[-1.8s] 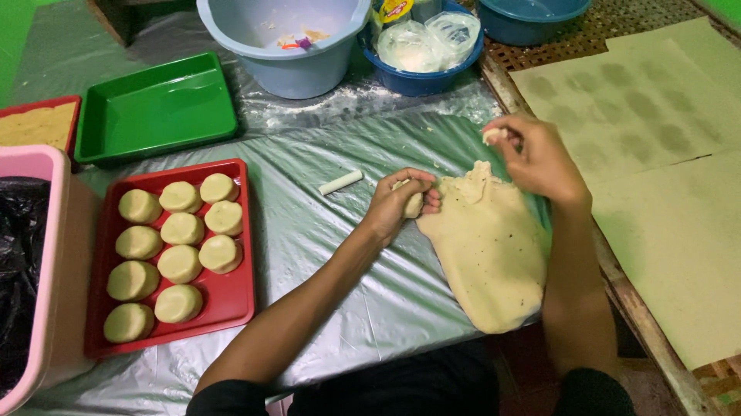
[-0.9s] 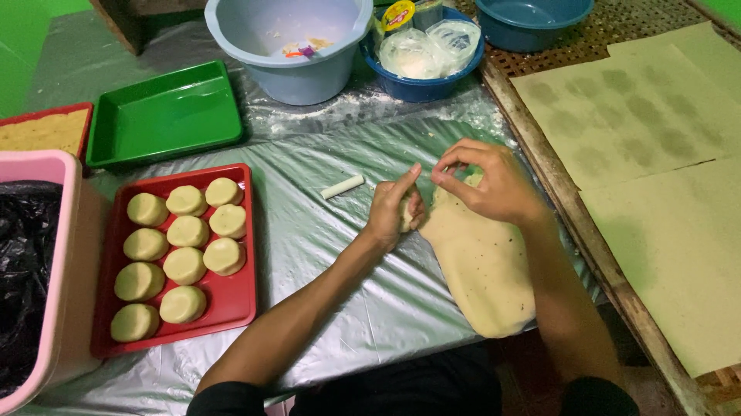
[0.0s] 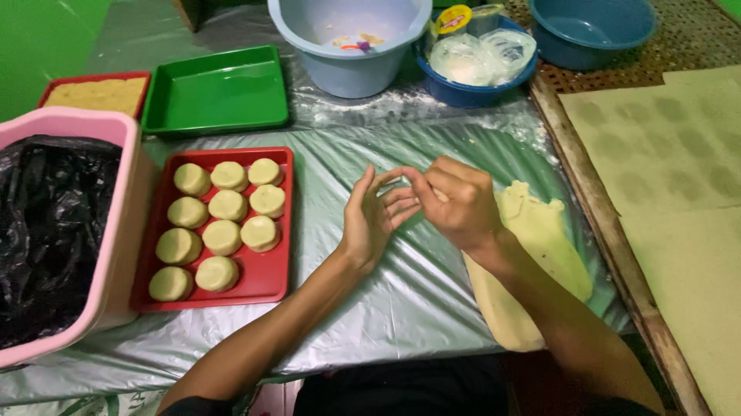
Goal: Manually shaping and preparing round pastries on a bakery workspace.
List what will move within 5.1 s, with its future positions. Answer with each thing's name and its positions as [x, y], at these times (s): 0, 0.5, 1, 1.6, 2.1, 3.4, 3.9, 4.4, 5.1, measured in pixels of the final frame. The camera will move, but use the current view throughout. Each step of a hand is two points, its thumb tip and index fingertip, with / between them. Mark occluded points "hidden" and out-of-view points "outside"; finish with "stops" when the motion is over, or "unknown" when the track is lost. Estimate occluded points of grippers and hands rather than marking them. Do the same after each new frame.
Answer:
small round piece of dough: [439, 192] [371, 205] [368, 197] [390, 200] [394, 204] [382, 203] [385, 217] [396, 208] [405, 206]
left hand: [366, 165]/[403, 170] [354, 162]/[403, 159] [387, 170]/[388, 213] [379, 174]/[396, 188] [412, 207]/[409, 194] [397, 189]/[397, 197] [393, 181]/[405, 216] [368, 175]/[411, 185] [389, 185]/[418, 194]
right hand: [407, 171]/[424, 199] [350, 222]/[358, 174] [390, 183]/[383, 160] [371, 227]/[373, 167] [383, 230]/[377, 163] [383, 227]/[369, 162] [388, 209]/[383, 160] [370, 228]/[371, 172] [402, 178]/[403, 204]

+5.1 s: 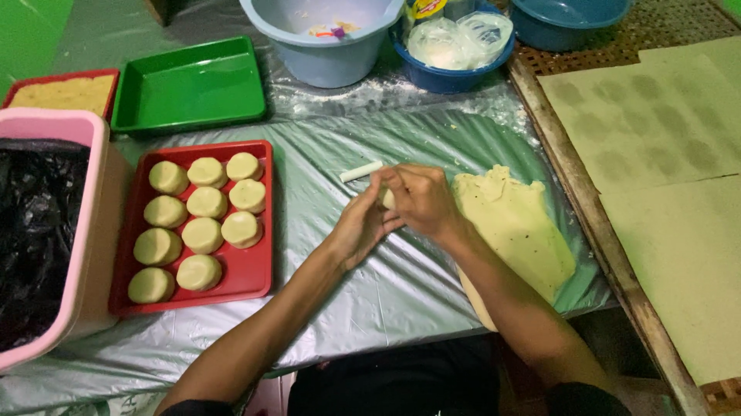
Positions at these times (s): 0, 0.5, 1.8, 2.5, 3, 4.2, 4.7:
left hand: [371, 177]/[402, 184] [381, 188]/[387, 185] [393, 200]/[394, 203] [391, 197]/[376, 167] [385, 194]/[366, 162] [376, 188]/[369, 167] [379, 189]/[367, 161]
right hand: [384, 169]/[387, 195] [362, 213]/[357, 168] [370, 223]/[353, 164] [367, 229]/[350, 164] [369, 223]/[367, 187] [360, 225]/[354, 170] [359, 225]/[350, 181]

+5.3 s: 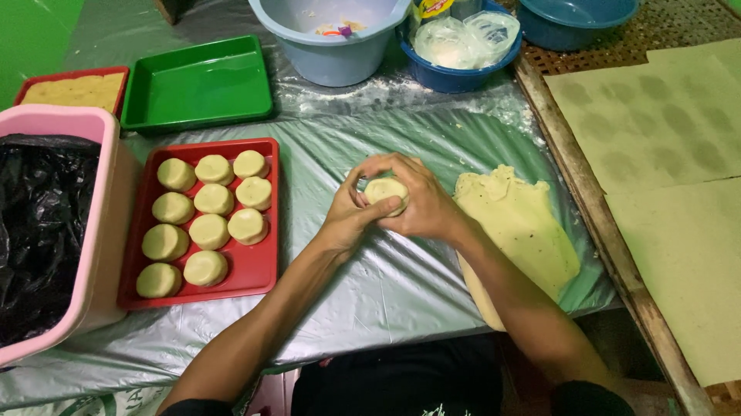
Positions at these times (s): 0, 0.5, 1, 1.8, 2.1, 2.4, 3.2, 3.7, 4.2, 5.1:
small round piece of dough: [386, 195] [391, 201] [390, 201] [387, 197] [386, 201] [378, 197] [376, 193] [369, 193] [365, 194] [374, 199]
left hand: [397, 201]/[378, 160] [390, 193]/[374, 164] [381, 182]/[382, 164] [390, 202]/[370, 156] [385, 185]/[380, 162] [366, 177]/[391, 166] [404, 201]/[398, 194] [399, 195]/[392, 188] [399, 203]/[388, 192] [408, 218]/[397, 192]
right hand: [369, 219]/[369, 179] [369, 216]/[376, 194] [367, 222]/[377, 199] [371, 223]/[368, 189] [363, 229]/[372, 187] [370, 218]/[374, 185] [372, 209]/[360, 172] [376, 202]/[362, 176] [368, 210]/[356, 184] [376, 213]/[359, 189]

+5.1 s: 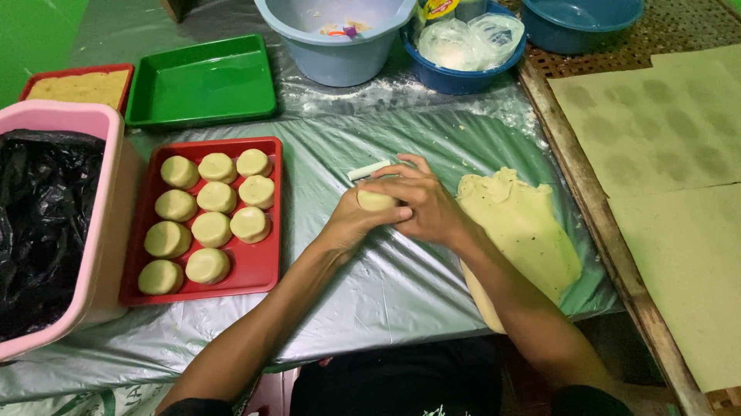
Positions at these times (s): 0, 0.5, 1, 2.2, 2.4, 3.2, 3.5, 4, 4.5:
small round piece of dough: [376, 199] [380, 198] [375, 194] [380, 183] [382, 189] [394, 200] [392, 201] [388, 200] [379, 189]
left hand: [410, 218]/[400, 192] [409, 214]/[399, 200] [407, 203]/[399, 186] [376, 167]/[391, 183] [382, 175]/[393, 183] [407, 216]/[382, 159] [404, 214]/[383, 159] [390, 189]/[378, 156] [408, 207]/[387, 169]
right hand: [378, 213]/[362, 189] [377, 207]/[365, 183] [375, 205]/[364, 167] [390, 192]/[378, 156] [373, 218]/[373, 142] [374, 217]/[375, 194] [379, 219]/[366, 183] [371, 217]/[365, 178] [371, 204]/[371, 167]

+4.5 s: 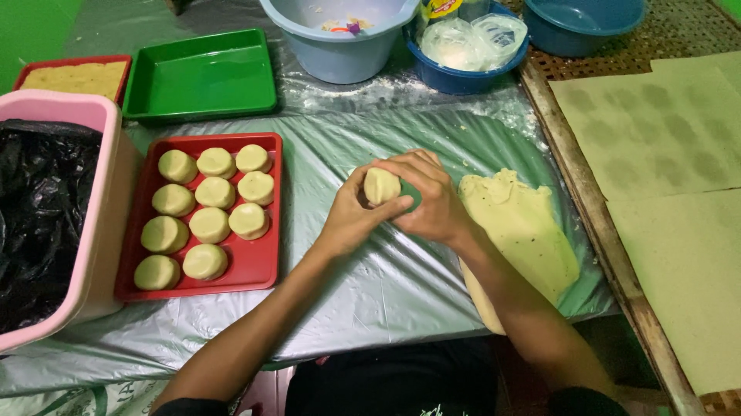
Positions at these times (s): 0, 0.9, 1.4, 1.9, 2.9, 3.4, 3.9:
small round piece of dough: [381, 186] [388, 191] [383, 180] [382, 178] [366, 168] [378, 179] [385, 176]
left hand: [409, 205]/[389, 166] [396, 184]/[398, 190] [388, 177]/[393, 180] [375, 163]/[396, 178] [368, 164]/[375, 161] [383, 174]/[373, 158] [383, 174]/[372, 157]
right hand: [373, 202]/[374, 164] [369, 212]/[369, 160] [374, 212]/[368, 155] [376, 203]/[377, 152] [387, 179]/[391, 148] [386, 178]/[389, 163] [390, 171]/[388, 149]

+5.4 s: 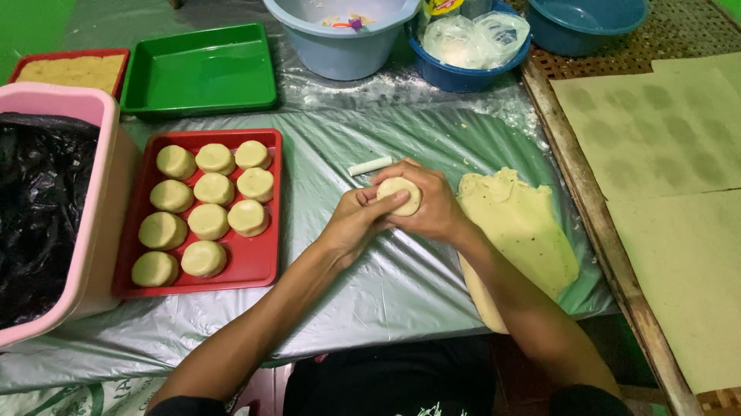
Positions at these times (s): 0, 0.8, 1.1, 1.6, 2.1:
small round piece of dough: [398, 196] [395, 199] [398, 200] [397, 205] [382, 206]
left hand: [401, 194]/[402, 194] [402, 200]/[382, 165] [406, 202]/[386, 167] [409, 205]/[388, 168] [394, 207]/[359, 172]
right hand: [373, 222]/[375, 181] [373, 225]/[369, 168] [383, 221]/[374, 189] [376, 226]/[368, 192] [390, 228]/[365, 191]

